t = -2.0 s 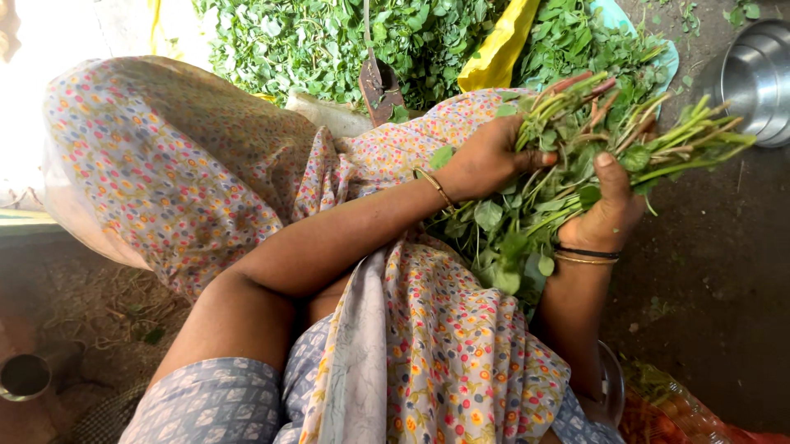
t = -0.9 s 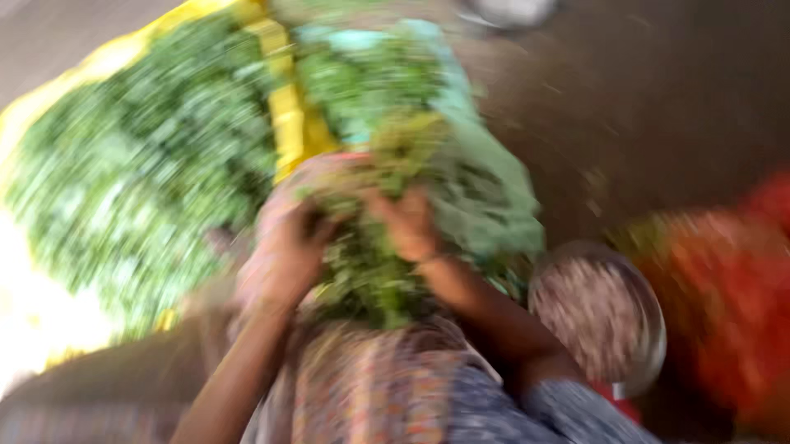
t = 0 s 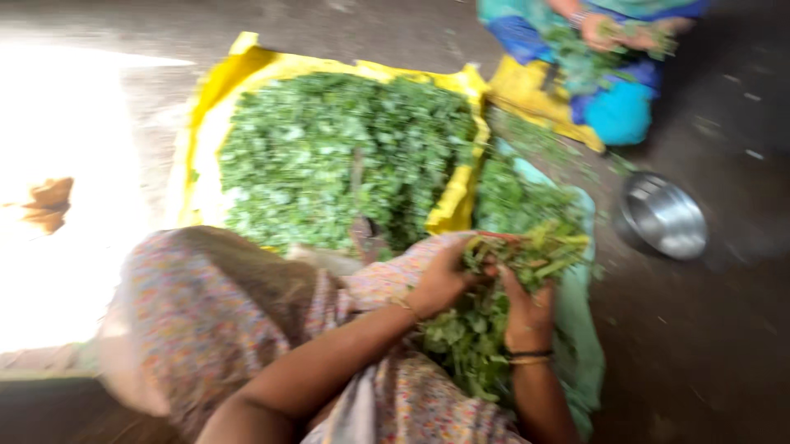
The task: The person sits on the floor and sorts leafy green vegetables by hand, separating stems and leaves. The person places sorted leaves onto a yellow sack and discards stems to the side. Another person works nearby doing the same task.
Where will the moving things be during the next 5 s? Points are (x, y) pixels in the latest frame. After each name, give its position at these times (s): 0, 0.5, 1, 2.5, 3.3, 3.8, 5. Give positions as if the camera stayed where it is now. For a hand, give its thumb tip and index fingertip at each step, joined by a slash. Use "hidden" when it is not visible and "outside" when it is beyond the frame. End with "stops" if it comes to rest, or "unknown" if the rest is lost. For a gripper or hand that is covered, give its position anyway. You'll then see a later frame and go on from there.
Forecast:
bunch of leafy greens: (488, 302) (420, 285) (446, 291) (412, 279) (416, 284) (348, 222) (308, 251)
left hand: (494, 276)/(492, 247) (405, 247)/(402, 229) (457, 257)/(436, 212) (401, 239)/(407, 210) (418, 248)/(406, 203) (387, 221)/(403, 194) (352, 226)/(349, 218)
right hand: (504, 271)/(525, 247) (433, 255)/(442, 234) (448, 277)/(464, 263) (436, 228)/(435, 223) (440, 222)/(436, 200) (470, 244)/(471, 219) (396, 209)/(382, 219)

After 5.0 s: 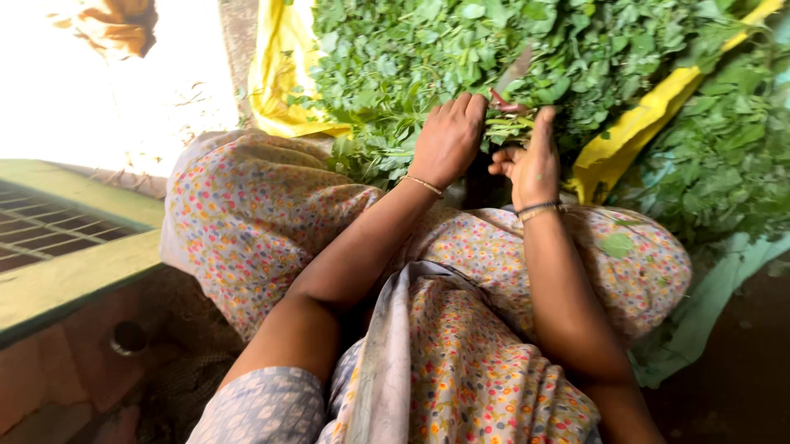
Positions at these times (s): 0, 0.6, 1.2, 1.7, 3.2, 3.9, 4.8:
bunch of leafy greens: (407, 142) (394, 122) (392, 127) (393, 132) (398, 103) (390, 67) (448, 157)
left hand: (476, 122)/(476, 110) (483, 108)/(482, 101) (476, 107)/(475, 101) (476, 112)/(473, 106) (436, 87)/(455, 29) (388, 60)/(408, 45) (518, 151)/(529, 74)
right hand: (551, 118)/(522, 115) (532, 78)/(514, 86) (532, 78)/(507, 80) (492, 91)/(497, 88) (668, 95)/(621, 106) (679, 374)/(678, 383) (560, 158)/(579, 125)

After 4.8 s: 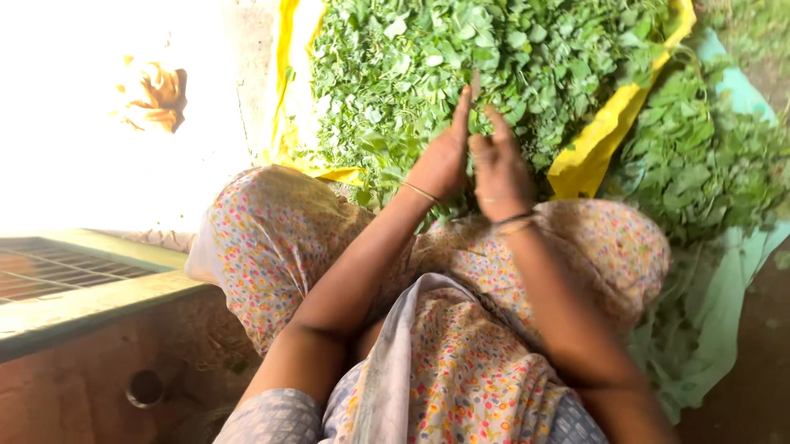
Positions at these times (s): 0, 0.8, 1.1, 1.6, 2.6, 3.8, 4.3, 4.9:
bunch of leafy greens: (407, 166) (391, 168) (380, 160) (380, 141) (381, 169) (382, 177) (381, 136) (411, 191)
left hand: (466, 152)/(458, 88) (463, 173)/(439, 99) (449, 153)/(440, 140) (433, 134)/(436, 123) (430, 158)/(428, 145) (432, 153)/(424, 117) (428, 130)/(427, 120) (432, 158)/(420, 142)
right hand: (480, 139)/(493, 113) (468, 135)/(468, 148) (470, 120)/(469, 131) (467, 100)/(460, 115) (454, 124)/(455, 134) (441, 123)/(442, 135) (455, 102)/(455, 108) (464, 116)/(459, 118)

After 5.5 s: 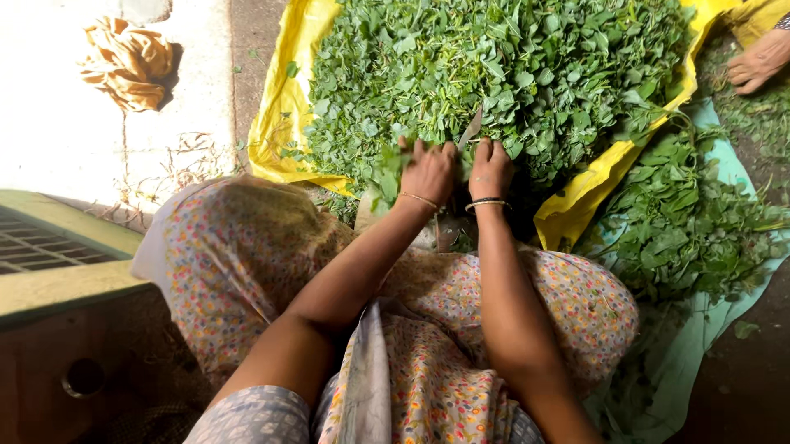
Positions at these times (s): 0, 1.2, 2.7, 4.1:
bunch of leafy greens: (401, 170) (408, 181) (383, 206) (429, 165)
left hand: (447, 161)/(444, 154) (450, 194)/(450, 155) (416, 195)/(415, 182) (440, 177)/(437, 169)
right hand: (485, 138)/(483, 147) (462, 156)/(465, 165) (475, 127)/(479, 130) (473, 156)/(467, 160)

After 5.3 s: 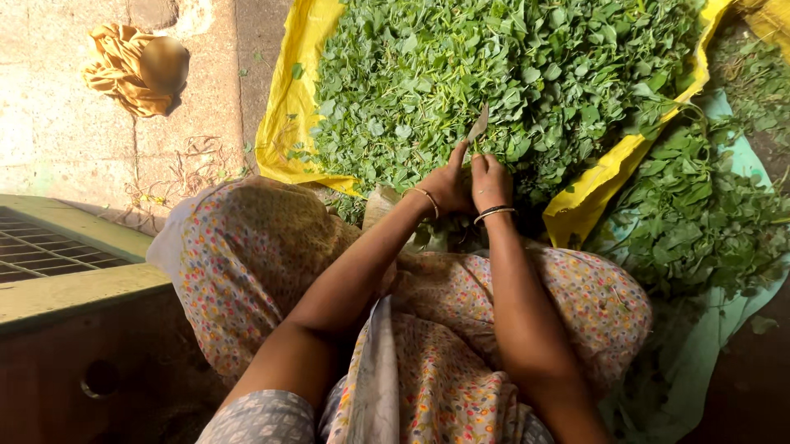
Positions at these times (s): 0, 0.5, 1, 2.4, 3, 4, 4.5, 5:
bunch of leafy greens: (454, 191) (438, 151) (436, 183) (433, 182) (450, 147) (452, 175) (462, 147) (422, 178)
left hand: (475, 200)/(461, 143) (446, 167)/(449, 153) (453, 189)/(442, 168) (437, 187)/(426, 163) (454, 156)/(451, 148) (459, 196)/(448, 178) (466, 167)/(458, 139) (431, 165)/(423, 170)
right hand: (476, 154)/(477, 162) (478, 137)/(478, 142) (501, 130)/(489, 143) (514, 124)/(508, 119) (483, 139)/(481, 143) (471, 157)/(470, 167) (487, 136)/(484, 141) (475, 151)/(475, 157)

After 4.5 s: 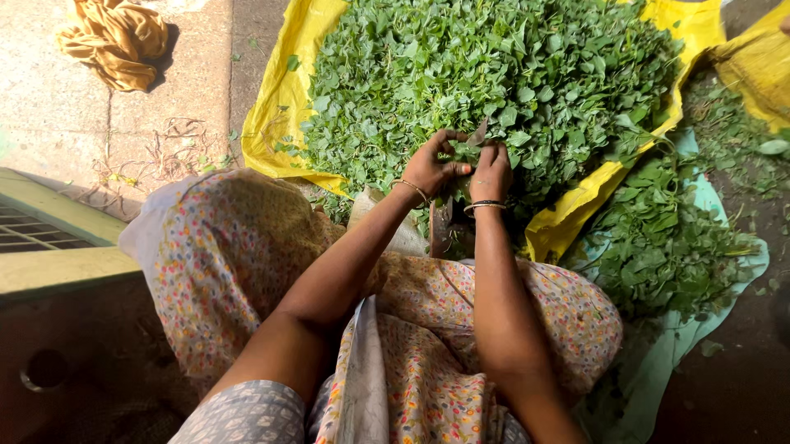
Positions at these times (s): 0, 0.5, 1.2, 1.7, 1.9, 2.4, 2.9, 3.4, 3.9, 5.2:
bunch of leafy greens: (464, 153) (418, 178) (462, 159) (431, 166) (435, 166) (465, 161) (460, 165) hidden hidden hidden
left hand: (468, 173)/(462, 145) (429, 166)/(421, 171) (461, 159)/(454, 150) (434, 163)/(432, 160) (434, 171)/(434, 169) (463, 167)/(458, 156) (453, 165)/(450, 163) (465, 165)/(446, 111) (552, 376)/(586, 376) (544, 376)/(575, 383)
right hand: (490, 144)/(485, 149) (473, 157)/(472, 163) (469, 163)/(469, 155) (478, 164)/(473, 158) (486, 158)/(508, 128) (474, 171)/(476, 161) (476, 176)/(473, 169) (586, 167)/(650, 142) (598, 268)/(613, 267) (595, 316)/(610, 312)

